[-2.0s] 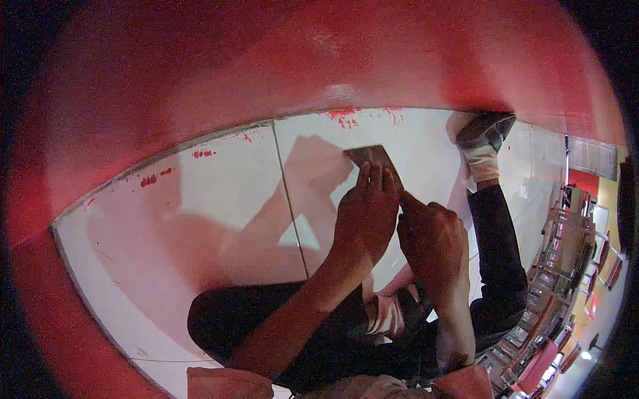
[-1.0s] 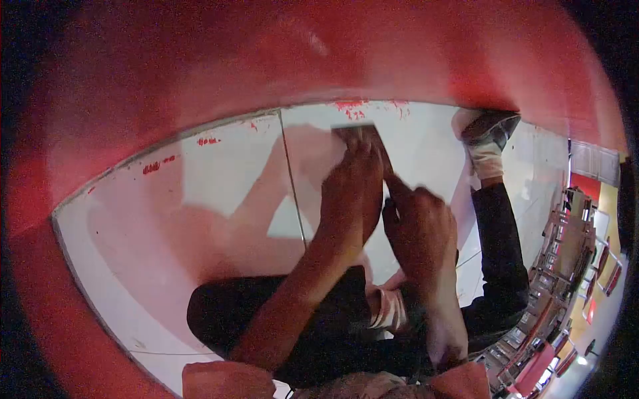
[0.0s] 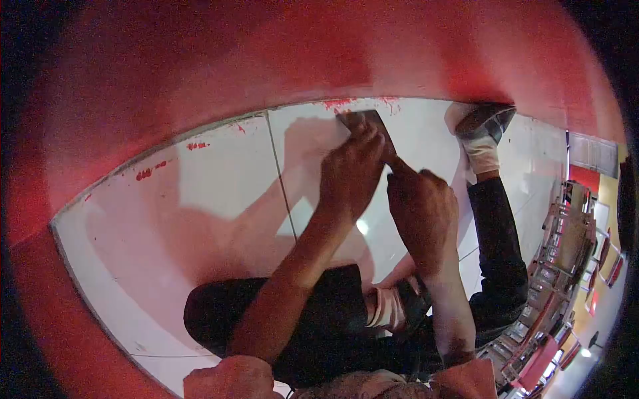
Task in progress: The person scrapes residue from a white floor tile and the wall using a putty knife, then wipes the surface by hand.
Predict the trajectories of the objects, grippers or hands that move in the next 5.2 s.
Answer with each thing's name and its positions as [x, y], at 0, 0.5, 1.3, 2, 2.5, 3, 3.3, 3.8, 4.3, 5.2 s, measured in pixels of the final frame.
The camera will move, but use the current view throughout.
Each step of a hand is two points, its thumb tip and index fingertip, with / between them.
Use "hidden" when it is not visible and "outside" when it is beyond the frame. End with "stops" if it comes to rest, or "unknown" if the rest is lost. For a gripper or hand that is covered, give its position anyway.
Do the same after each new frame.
left hand: [380, 156]/[378, 135] [391, 155]/[390, 139] [394, 157]/[388, 132] [398, 166]/[394, 143] [396, 164]/[392, 141] [396, 162]/[389, 143] [394, 163]/[389, 143] [393, 161]/[388, 142] [384, 158]/[383, 139] [383, 163]/[379, 141]
right hand: [396, 182]/[396, 169] [405, 180]/[407, 178] [406, 174]/[404, 162] [409, 181]/[409, 174] [409, 182]/[407, 173] [407, 183]/[408, 176] [408, 184]/[405, 174] [402, 182]/[406, 183] [399, 182]/[405, 188] [400, 186]/[401, 179]

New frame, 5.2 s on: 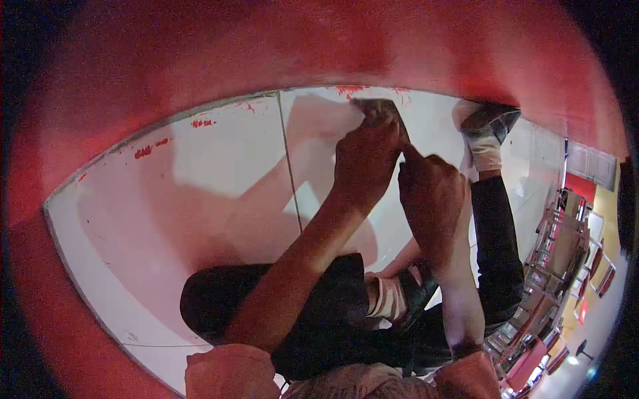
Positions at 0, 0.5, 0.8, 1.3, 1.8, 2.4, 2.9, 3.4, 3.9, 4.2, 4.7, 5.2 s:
metal putty knife: [395, 125] [397, 129] [396, 127] [396, 122] [393, 125] [391, 130] [388, 123] [387, 117] [386, 119] [388, 124] [380, 110] [380, 112]
left hand: [395, 149]/[392, 127] [400, 142]/[398, 128] [399, 135]/[398, 131] [395, 139]/[397, 122] [390, 139]/[392, 127] [397, 134]/[395, 126] [391, 132]/[391, 126] [388, 136]/[391, 133] [386, 131]/[385, 127] [386, 127]/[386, 121] [384, 132]/[382, 126] [384, 123]/[383, 119]
right hand: [414, 173]/[414, 166] [418, 161]/[417, 163] [412, 163]/[413, 160] [411, 165]/[412, 162] [413, 160]/[414, 162] [413, 167]/[407, 158] [411, 157]/[404, 145] [406, 157]/[402, 144] [410, 155]/[404, 143] [406, 156]/[399, 144] [401, 149]/[397, 138] [405, 150]/[402, 141]

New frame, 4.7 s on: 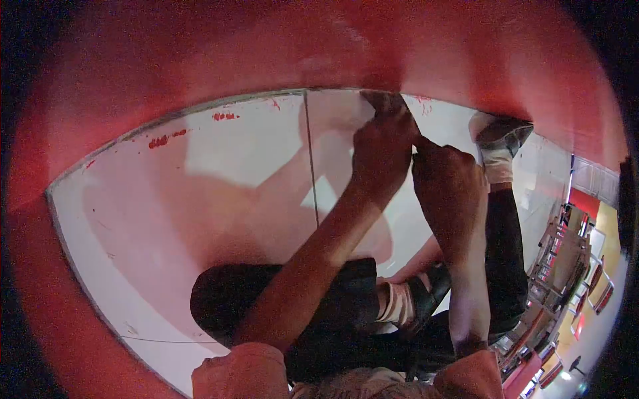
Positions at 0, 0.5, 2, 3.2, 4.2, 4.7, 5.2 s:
metal putty knife: [406, 119] [407, 120] [403, 120] [397, 119] [403, 122] [425, 136] [421, 123]
left hand: [408, 140]/[406, 134] [409, 132]/[408, 127] [399, 130]/[400, 128] [394, 130]/[399, 116] [407, 129]/[405, 126] [425, 154]/[425, 140] [422, 140]/[421, 126]
right hand: [426, 158]/[422, 148] [430, 159]/[426, 151] [417, 162]/[416, 157] [413, 168]/[406, 148] [419, 165]/[418, 145] [442, 171]/[437, 160] [437, 164]/[431, 140]

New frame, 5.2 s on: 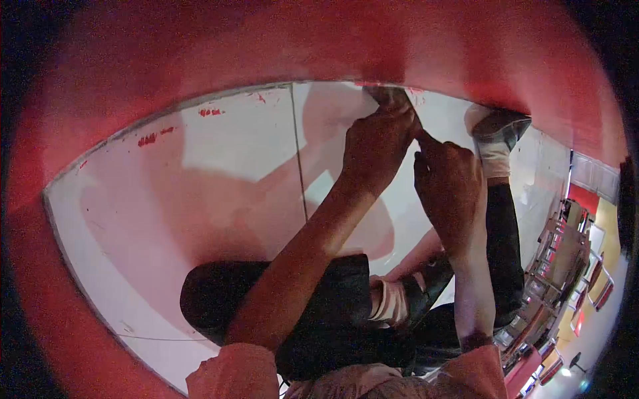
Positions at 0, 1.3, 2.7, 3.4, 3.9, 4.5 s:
left hand: [411, 132]/[410, 117] [410, 130]/[409, 124] [403, 126]/[402, 118] [404, 129]/[405, 121] [403, 125]/[405, 124] [399, 122]/[401, 125]
right hand: [426, 156]/[419, 131] [423, 155]/[419, 140] [420, 160]/[418, 151] [422, 161]/[415, 132] [422, 157]/[419, 145] [420, 155]/[411, 131]

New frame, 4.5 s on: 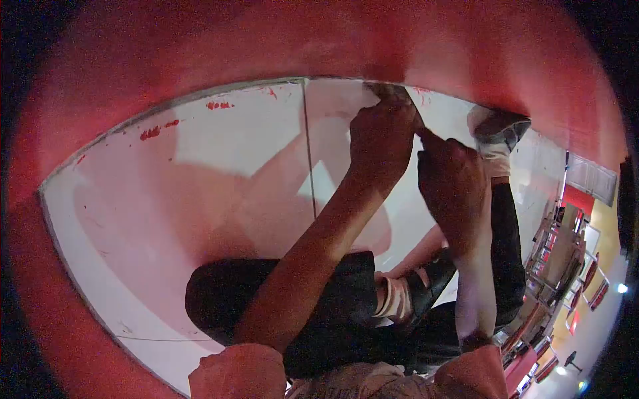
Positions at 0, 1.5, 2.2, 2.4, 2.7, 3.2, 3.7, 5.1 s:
metal putty knife: [410, 111] [408, 114] [413, 117] [410, 113] [408, 114] [405, 107] [422, 131] [425, 117]
left hand: [409, 121]/[410, 124] [398, 125]/[398, 121] [411, 119]/[410, 110] [410, 124]/[409, 118] [402, 132]/[397, 112] [404, 124]/[402, 121] [418, 145]/[422, 138] [426, 138]/[419, 118]
right hand: [430, 154]/[422, 130] [426, 160]/[422, 140] [429, 158]/[426, 143] [429, 157]/[426, 148] [428, 164]/[424, 157] [426, 156]/[425, 153] [436, 180]/[432, 153] [443, 162]/[441, 149]

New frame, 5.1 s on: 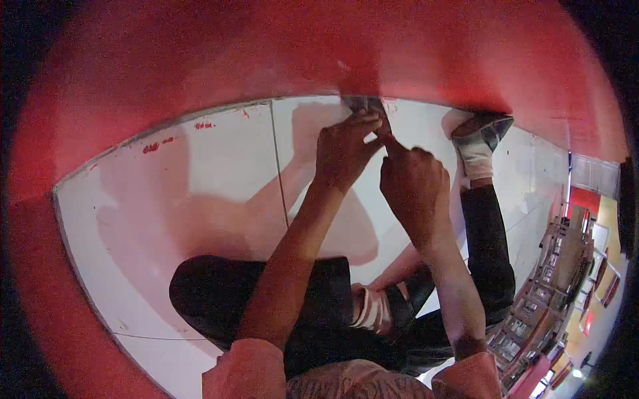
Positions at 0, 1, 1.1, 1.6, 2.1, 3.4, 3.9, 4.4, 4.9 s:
left hand: [384, 141]/[377, 124] [384, 137]/[378, 119] [385, 137]/[378, 118] [384, 138]/[379, 120] [385, 134]/[380, 122] [380, 136]/[375, 119] [389, 140]/[383, 123] [392, 139]/[387, 121] [392, 138]/[388, 130]
right hand: [396, 159]/[394, 148] [393, 157]/[389, 139] [396, 162]/[392, 146] [396, 157]/[391, 145] [396, 156]/[386, 132] [392, 158]/[384, 133] [400, 163]/[392, 141] [406, 158]/[396, 134] [404, 152]/[402, 148]

